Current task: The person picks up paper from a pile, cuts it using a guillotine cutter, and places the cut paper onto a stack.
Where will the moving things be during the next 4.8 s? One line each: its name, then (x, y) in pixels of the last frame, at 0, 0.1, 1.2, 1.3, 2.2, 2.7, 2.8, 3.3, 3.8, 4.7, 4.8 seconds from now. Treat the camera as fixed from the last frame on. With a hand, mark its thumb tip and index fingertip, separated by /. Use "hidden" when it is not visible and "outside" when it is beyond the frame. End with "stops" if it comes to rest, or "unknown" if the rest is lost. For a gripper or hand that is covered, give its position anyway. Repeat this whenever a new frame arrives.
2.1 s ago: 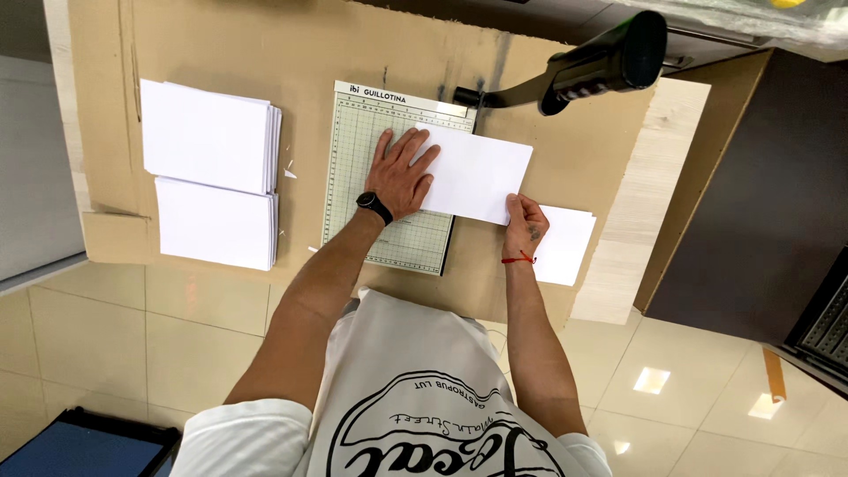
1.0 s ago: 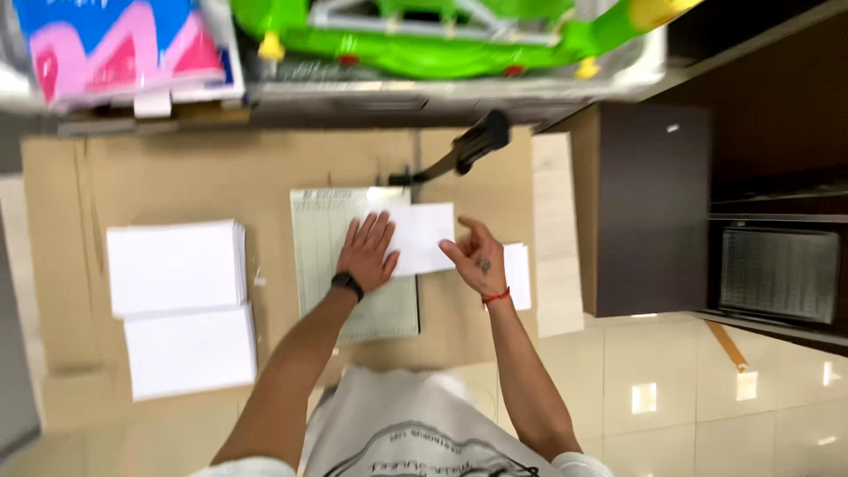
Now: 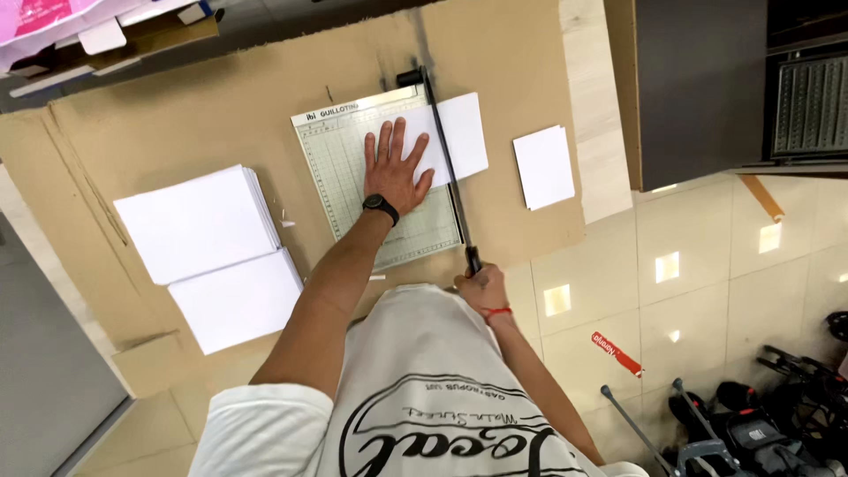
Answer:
black guillotine blade arm: (453, 186) (451, 186) (483, 43) stops
white paper sheet: (431, 143) (432, 147) (429, 142) (441, 141) (466, 135) stops
white paper sheet: (236, 301) (236, 301) (236, 301) (236, 301) (236, 301) (220, 302) (219, 300) (212, 308) (211, 306) (220, 307) (219, 310)
left hand: (433, 166)/(428, 132) (433, 170)/(427, 135) (439, 158)/(432, 123) (449, 158)/(443, 124) (361, 285)/(346, 270) (278, 346)/(264, 337) (270, 349)/(253, 338) (259, 348)/(224, 340) (254, 349)/(223, 344) (235, 349)/(218, 343) (222, 346)/(226, 335)
right hand: (461, 277)/(466, 282) (463, 264)/(463, 270) (451, 155)/(453, 150) (447, 164)/(449, 162) (336, 272)/(343, 260) (282, 323)/(262, 310) (281, 321)/(261, 308) (271, 328)/(246, 313) (262, 325)/(234, 308) (268, 328)/(238, 302) (267, 325)/(240, 301)

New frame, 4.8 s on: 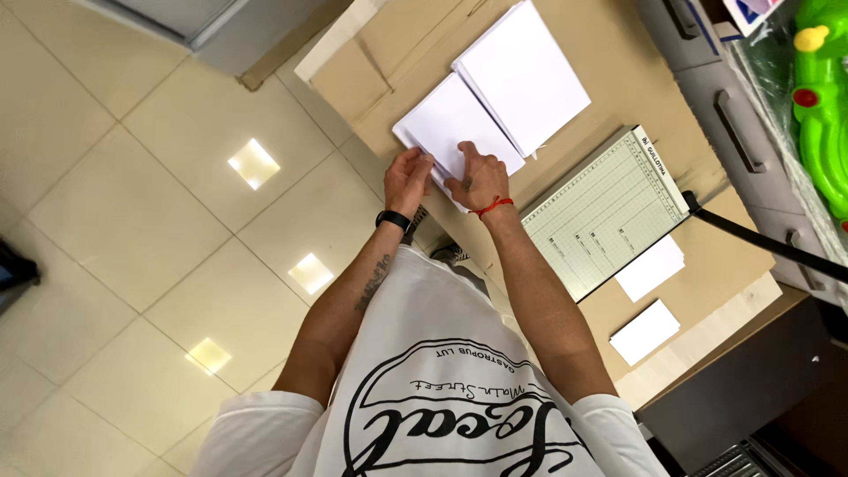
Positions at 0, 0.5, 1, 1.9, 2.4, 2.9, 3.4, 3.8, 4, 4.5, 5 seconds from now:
black guillotine blade arm: (779, 248) (779, 248) (779, 248) (779, 248) (779, 248) (779, 248) (779, 248) (779, 248) (779, 248) (779, 248) outside
white paper sheet: (456, 136) (457, 148) (561, 215) (593, 253) (635, 264) (653, 255) (650, 252) (646, 251) (647, 252) (656, 260) (659, 255)
left hand: (430, 155)/(420, 150) (424, 163)/(421, 160) (535, 214)/(528, 221) (569, 226)/(568, 227) (627, 219)/(647, 202) (638, 241)/(654, 231) (637, 239)/(647, 227) (634, 240)/(646, 227) (636, 242)/(649, 229) (645, 258)/(672, 242) (645, 260)/(670, 242)
right hand: (447, 184)/(460, 149) (498, 179)/(507, 181) (579, 263)/(588, 257) (612, 287)/(613, 286) (639, 296)/(636, 298) (659, 287)/(656, 289) (654, 282)/(651, 284) (650, 282)/(646, 284) (653, 282)/(648, 284) (657, 289)/(653, 297) outside

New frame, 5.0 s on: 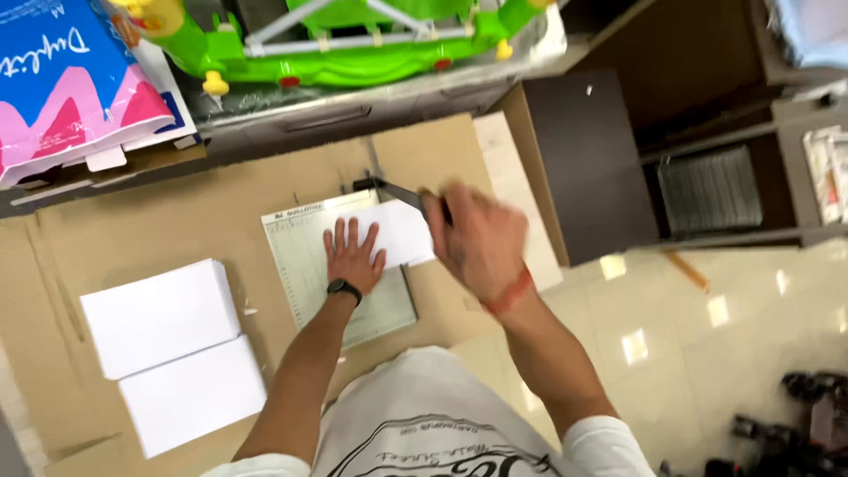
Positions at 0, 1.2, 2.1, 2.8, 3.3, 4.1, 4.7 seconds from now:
black guillotine blade arm: (417, 201) (429, 192) (425, 142) stops
white paper sheet: (387, 236) (381, 234) (400, 235) (420, 217) stops
white paper sheet: (193, 395) (193, 395) (193, 395) (193, 395) (179, 389) stops
left hand: (386, 250)/(379, 222) (390, 246)/(382, 218) (399, 255)/(388, 226) (351, 367)/(339, 348) (247, 436)/(235, 425) (213, 433)/(181, 429) (215, 437)/(175, 435)
right hand: (426, 197)/(446, 211) (478, 214)/(427, 226) (427, 241)/(426, 241) (271, 368)/(281, 363) (240, 408)/(228, 392) (228, 406)/(207, 393) (223, 416)/(194, 392)

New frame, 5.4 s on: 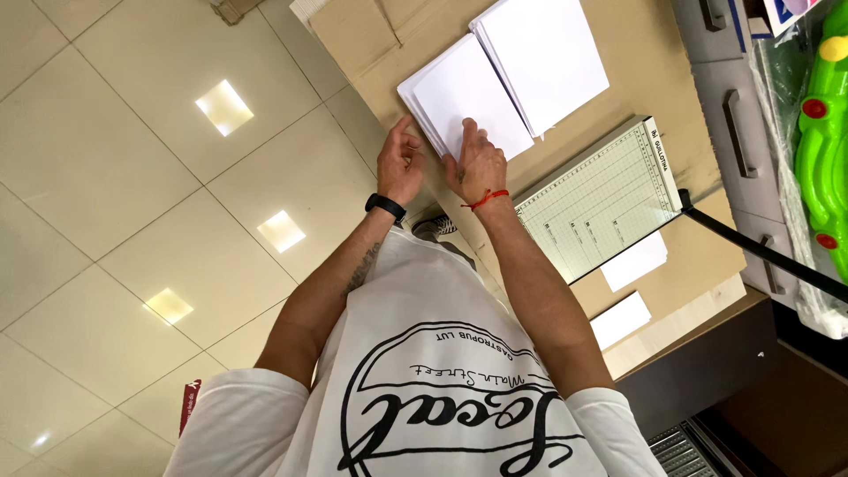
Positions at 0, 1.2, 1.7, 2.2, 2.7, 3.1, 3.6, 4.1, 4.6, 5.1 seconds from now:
black guillotine blade arm: (775, 257) (775, 257) (775, 257) (775, 257) (775, 257) (775, 257) (775, 257) (775, 257) outside (624, 278)
white paper sheet: (466, 102) (534, 184) (617, 259) (638, 260) (640, 256) (639, 256) (638, 253) (631, 251) (644, 253) (647, 248)
left hand: (413, 155)/(408, 116) (502, 185)/(493, 199) (598, 221)/(608, 208) (621, 242)/(640, 232) (623, 244)/(644, 231) (621, 243)/(644, 231) (621, 244)/(645, 233) stops
right hand: (444, 159)/(465, 123) (532, 238)/(531, 233) (615, 293)/(615, 294) (629, 286)/(629, 285) (631, 283)/(630, 282) (631, 282)/(631, 282) (630, 282)/(630, 281) (623, 285)/(614, 288) outside (565, 332)/(565, 342)

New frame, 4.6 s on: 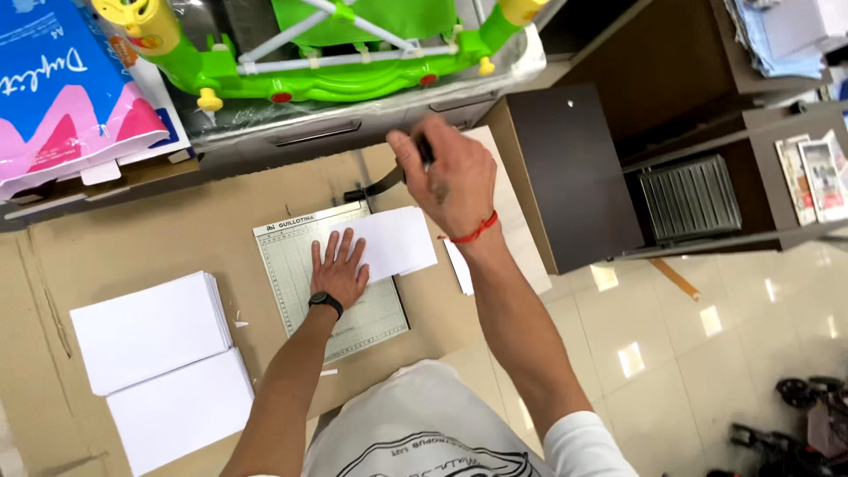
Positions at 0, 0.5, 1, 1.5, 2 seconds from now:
black guillotine blade arm: (403, 170) (398, 269) (396, 274) (407, 279) (403, 173)
right hand: (391, 139)/(415, 150) (422, 358)/(435, 357) (416, 354)/(418, 360) (427, 332)/(425, 355) (398, 218)/(388, 223)

